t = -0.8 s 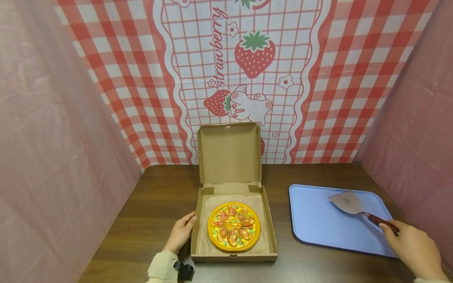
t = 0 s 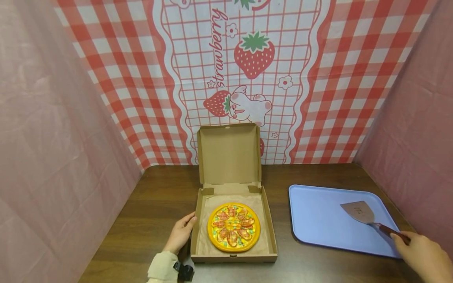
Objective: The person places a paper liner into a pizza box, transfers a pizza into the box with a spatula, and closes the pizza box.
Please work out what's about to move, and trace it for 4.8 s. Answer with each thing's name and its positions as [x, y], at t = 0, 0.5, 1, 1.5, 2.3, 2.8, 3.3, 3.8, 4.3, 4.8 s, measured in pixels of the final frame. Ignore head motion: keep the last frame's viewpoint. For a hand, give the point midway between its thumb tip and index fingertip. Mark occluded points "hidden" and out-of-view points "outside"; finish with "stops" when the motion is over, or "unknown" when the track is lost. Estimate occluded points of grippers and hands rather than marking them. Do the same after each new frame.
right hand: [400, 237] [397, 238] [383, 228] [331, 203] [282, 174] [267, 174] [262, 176] [262, 177] [264, 177] [268, 171]

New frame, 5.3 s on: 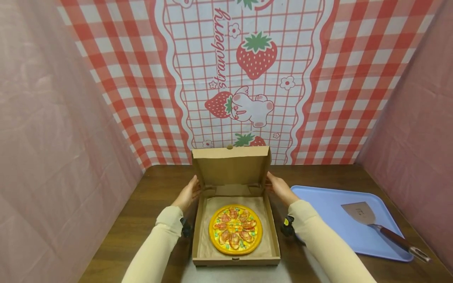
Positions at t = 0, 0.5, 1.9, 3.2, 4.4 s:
cardboard pizza box with hinged lid: [232, 176] [232, 178] [233, 197] [234, 207] [235, 214]
right hand: [270, 173] [269, 176] [271, 186] [277, 201] [272, 224]

